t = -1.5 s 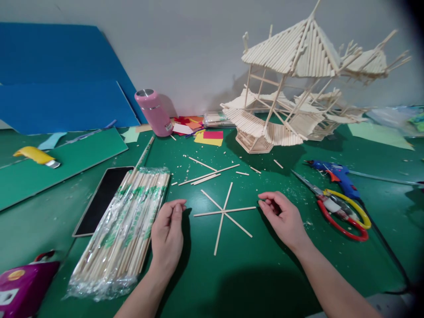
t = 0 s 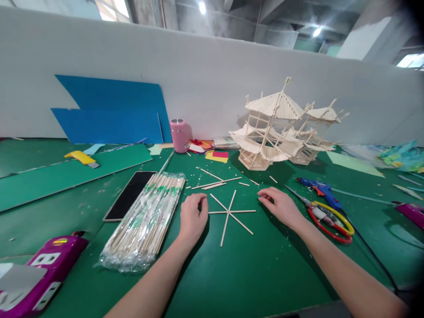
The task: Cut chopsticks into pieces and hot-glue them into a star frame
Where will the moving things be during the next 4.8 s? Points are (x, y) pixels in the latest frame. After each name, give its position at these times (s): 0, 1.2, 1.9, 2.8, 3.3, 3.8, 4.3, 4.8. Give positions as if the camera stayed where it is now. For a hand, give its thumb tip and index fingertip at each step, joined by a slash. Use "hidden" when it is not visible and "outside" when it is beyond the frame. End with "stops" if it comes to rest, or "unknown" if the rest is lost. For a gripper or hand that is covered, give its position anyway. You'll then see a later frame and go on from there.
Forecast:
six-armed chopstick star frame: (229, 212) (229, 212) (230, 212) (230, 209) (229, 211) (228, 210) (230, 200) (240, 208)
left hand: (205, 200)/(208, 199) (209, 201)/(210, 202) (210, 202)/(211, 203) (220, 212)/(222, 204) (218, 215)/(220, 215) (216, 213)/(216, 220) (216, 208)/(219, 206) (221, 211)/(224, 218)
right hand: (261, 198)/(259, 197) (242, 202)/(244, 206) (249, 196)/(253, 200) (316, 225)/(316, 211) (317, 215)/(316, 206) (246, 205)/(241, 204) (246, 202)/(242, 205) (254, 200)/(248, 201)

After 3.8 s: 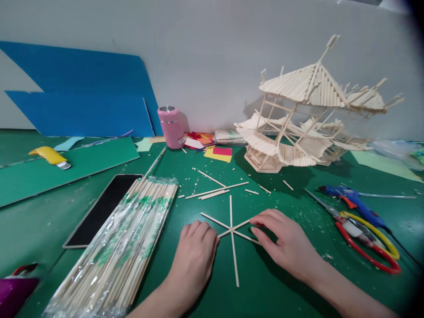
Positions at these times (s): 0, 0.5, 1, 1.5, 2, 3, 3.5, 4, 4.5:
six-armed chopstick star frame: (232, 229) (236, 220) (249, 231) (231, 208) (242, 203) (239, 231) (240, 247) (242, 242) (243, 235)
left hand: (216, 238)/(216, 246) (216, 237)/(220, 234) (223, 242)/(227, 251) (216, 232)/(219, 240) (209, 229)/(215, 227) (198, 223)/(194, 209) (207, 227)/(211, 210) (225, 249)/(216, 207) (225, 242)/(217, 207)
right hand: (257, 231)/(250, 227) (258, 228)/(252, 231) (269, 225)/(260, 225) (261, 226)/(253, 219) (267, 213)/(260, 214) (265, 226)/(260, 232) (264, 235)/(258, 241) (266, 231)/(258, 235) (268, 223)/(254, 208)

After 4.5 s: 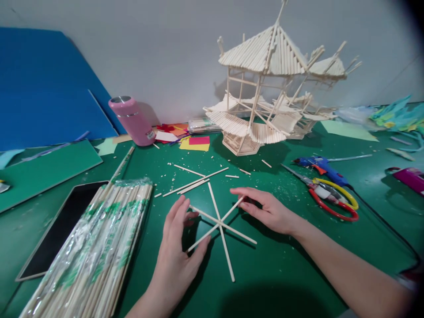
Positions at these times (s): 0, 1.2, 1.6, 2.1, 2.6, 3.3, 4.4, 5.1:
six-armed chopstick star frame: (220, 223) (224, 197) (222, 199) (206, 189) (205, 190) (207, 196) stops
left hand: (204, 233)/(190, 201) (197, 229)/(178, 201) (204, 234)/(206, 236) (191, 225)/(194, 229) (191, 226)/(194, 230) (211, 240)/(184, 204) (208, 237)/(192, 207) (207, 237)/(186, 206)
right hand: (244, 205)/(230, 194) (241, 201)/(238, 180) (240, 203)/(236, 182) (258, 183)/(245, 178) (254, 186)/(240, 186) (233, 210)/(223, 206) (231, 216)/(219, 213) (231, 216)/(220, 214)

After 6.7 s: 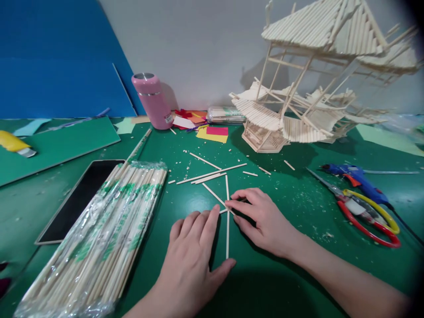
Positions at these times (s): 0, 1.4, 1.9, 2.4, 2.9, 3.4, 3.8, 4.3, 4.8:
left hand: (225, 254)/(220, 209) (223, 253)/(221, 212) (224, 251)/(227, 222) (223, 251)/(229, 226) stops
right hand: (238, 217)/(225, 206) (237, 216)/(222, 206) (238, 217)/(224, 207) (237, 217)/(224, 207) (252, 199)/(242, 186) (239, 213)/(228, 212) (239, 214)/(229, 213) (241, 212)/(232, 210) (240, 212)/(231, 210)

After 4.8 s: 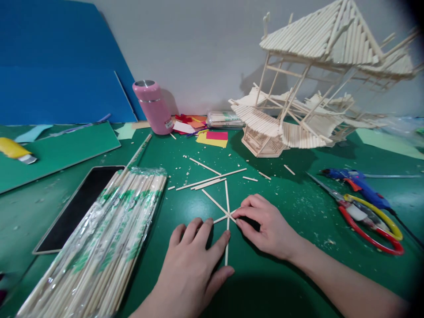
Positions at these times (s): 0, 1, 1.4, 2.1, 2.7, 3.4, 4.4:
six-armed chopstick star frame: (229, 215) (231, 217) (231, 218) (235, 228) (236, 229) (242, 235) (239, 241)
left hand: (229, 263)/(230, 233) (228, 262)/(231, 234) (227, 263)/(231, 234) (233, 283)/(235, 248) (224, 259)/(228, 235) (217, 247)/(215, 254) (215, 247)/(211, 256)
right hand: (241, 220)/(232, 217) (256, 200)/(248, 201) (255, 201)/(247, 200) (253, 205)/(244, 202) (253, 205)/(244, 201) (263, 196)/(256, 191) (305, 294)/(301, 237)

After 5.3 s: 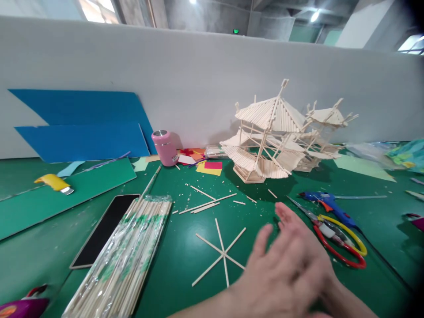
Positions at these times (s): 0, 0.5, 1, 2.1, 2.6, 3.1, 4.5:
left hand: (319, 311)/(316, 262) (274, 207)/(286, 207) (313, 290)/(316, 265) (200, 193)/(200, 196) (202, 194)/(205, 197) (207, 195)/(208, 198) (246, 243)/(247, 248)
right hand: (286, 225)/(276, 204) (304, 225)/(288, 211) unknown

